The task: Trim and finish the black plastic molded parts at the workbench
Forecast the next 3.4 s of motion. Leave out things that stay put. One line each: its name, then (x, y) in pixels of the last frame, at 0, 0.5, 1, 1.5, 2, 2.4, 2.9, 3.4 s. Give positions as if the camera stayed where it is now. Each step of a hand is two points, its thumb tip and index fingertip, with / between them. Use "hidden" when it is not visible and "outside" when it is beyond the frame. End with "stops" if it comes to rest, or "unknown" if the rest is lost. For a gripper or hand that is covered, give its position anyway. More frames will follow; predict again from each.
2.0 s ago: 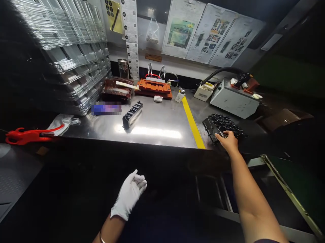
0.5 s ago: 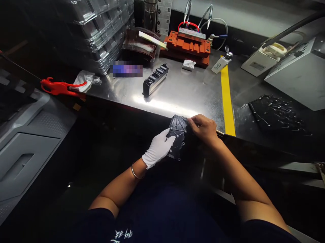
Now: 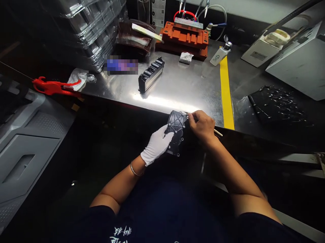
black ribbed plastic molded part: (175, 132) (176, 132) (175, 132) (175, 132) (175, 132) (176, 132) (178, 148) (163, 137)
slim metal trimming knife: (204, 124) (206, 127) (205, 133) (204, 134) (205, 135) (205, 139) hidden hidden
left hand: (173, 133)/(176, 127) (174, 133)/(176, 126) (173, 133)/(177, 127) (173, 133)/(176, 127) (174, 133)/(177, 127) (174, 134)/(176, 127) (171, 154)/(177, 147) (165, 147)/(167, 142)
right hand: (189, 115)/(190, 120) (190, 117)/(192, 122) (188, 127)/(191, 131) (188, 127)/(191, 131) (190, 127)/(192, 132) (189, 130)/(191, 135) (187, 140)/(186, 139) (177, 138)/(177, 139)

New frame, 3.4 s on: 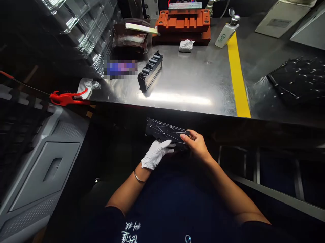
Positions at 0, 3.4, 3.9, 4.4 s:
black ribbed plastic molded part: (168, 134) hidden (145, 127) hidden
slim metal trimming knife: hidden (185, 142) (187, 140) (185, 159)
right hand: (182, 134)/(182, 134) (184, 146)/(183, 143) (183, 139)/(180, 137) (179, 159)/(175, 157)

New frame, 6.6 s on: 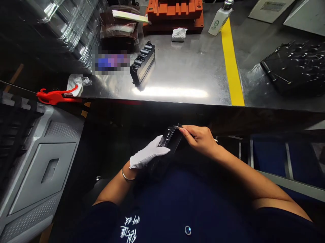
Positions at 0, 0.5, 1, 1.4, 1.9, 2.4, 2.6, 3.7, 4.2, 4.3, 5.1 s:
black ribbed plastic molded part: (166, 148) (161, 155) (163, 161) (165, 154) (166, 150) (168, 138) (168, 139) (170, 142) (173, 150) (170, 144) (171, 151)
slim metal trimming knife: (196, 134) (207, 127) (205, 128) (196, 125) (197, 131) (199, 135) (202, 136) (204, 138) (200, 144) (200, 141) (198, 141)
left hand: (171, 150)/(171, 140) (165, 147)/(171, 149) (166, 152)/(173, 157) (165, 145)/(174, 149) (169, 145)/(171, 140) (166, 149)/(157, 129) (167, 150)/(159, 129) (166, 147)/(164, 136) (167, 151)/(168, 141) (167, 151)/(167, 136) (171, 150)/(173, 141)
right hand: (181, 130)/(179, 134) (194, 134)/(188, 131) (191, 140)/(186, 136) (189, 123)/(184, 126) (188, 127)/(186, 132) (181, 141)/(191, 141) (181, 144)/(193, 142) (189, 137)/(194, 144) (190, 149)/(207, 152) (190, 152)/(197, 150) (185, 159)/(194, 150)

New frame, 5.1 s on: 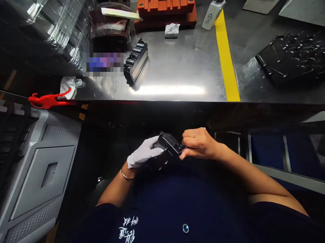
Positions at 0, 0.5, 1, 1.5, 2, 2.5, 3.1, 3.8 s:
black ribbed plastic molded part: (167, 151) (168, 150) (164, 133) (159, 131) (157, 135) (163, 138) (159, 135) (161, 136)
slim metal trimming knife: (193, 140) (194, 142) (188, 139) (183, 136) (179, 134) (184, 126) (185, 137) (189, 154)
left hand: (166, 149)/(169, 140) (167, 149)/(169, 139) (155, 132)/(143, 120) (157, 130)/(159, 125) (157, 132)/(159, 129) (162, 135)/(166, 132) (159, 134)/(162, 130) (164, 146)/(167, 137)
right hand: (180, 158)/(189, 149) (183, 160)/(197, 152) (182, 130)/(184, 134) (172, 136)/(173, 138) (179, 130)/(174, 131) (183, 127)/(183, 130) (180, 137)/(179, 138) (182, 168)/(187, 161)

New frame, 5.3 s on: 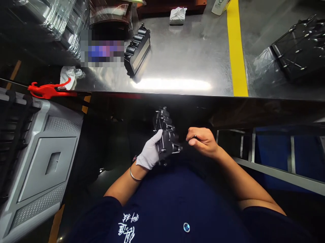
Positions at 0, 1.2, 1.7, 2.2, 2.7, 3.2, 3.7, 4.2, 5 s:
black ribbed plastic molded part: (167, 135) (160, 131) (157, 134) (158, 133) (162, 135) (166, 141) (153, 129) (159, 130) (159, 132)
slim metal trimming knife: (193, 139) (194, 130) (186, 139) (190, 131) (200, 123) (196, 132) (181, 129) (183, 128) (188, 133)
left hand: (163, 130)/(171, 131) (160, 129)/(162, 125) (158, 142)/(161, 133) (161, 136)/(163, 129) (159, 135)/(161, 130) (160, 137)/(170, 131) (154, 131)/(158, 120) (156, 130)/(156, 124) (158, 133)/(166, 123)
right hand: (189, 139)/(190, 141) (181, 124)/(180, 129) (177, 152)/(180, 143) (175, 143)/(184, 137) (183, 126)/(186, 131) (186, 142)/(200, 146) (175, 125)/(171, 131) (183, 122)/(175, 127) (182, 131)/(177, 136)

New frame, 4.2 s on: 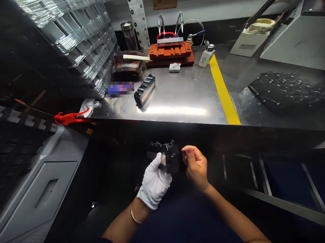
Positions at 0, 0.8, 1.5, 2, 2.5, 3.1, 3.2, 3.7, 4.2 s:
black ribbed plastic molded part: (164, 156) (164, 158) (173, 171) (163, 158) (161, 155) (160, 156) (161, 156) (152, 150) (147, 149)
slim metal trimming knife: (187, 155) (192, 160) (196, 147) (191, 157) (187, 159) (186, 156) (185, 153) (186, 163) (184, 162)
left hand: (161, 156)/(162, 151) (163, 159)/(170, 149) (175, 171)/(176, 166) (166, 160)/(170, 151) (161, 156)/(166, 147) (163, 156)/(167, 148) (164, 160)/(166, 150) (161, 155)/(158, 148) (163, 159)/(154, 146)
right hand: (186, 149)/(179, 153) (186, 158)/(181, 162) (192, 145)/(186, 149) (183, 158)/(176, 149) (181, 158)/(177, 159) (180, 154)/(175, 156) (183, 148)/(178, 150) (179, 161)/(176, 169) (177, 160)/(179, 171)

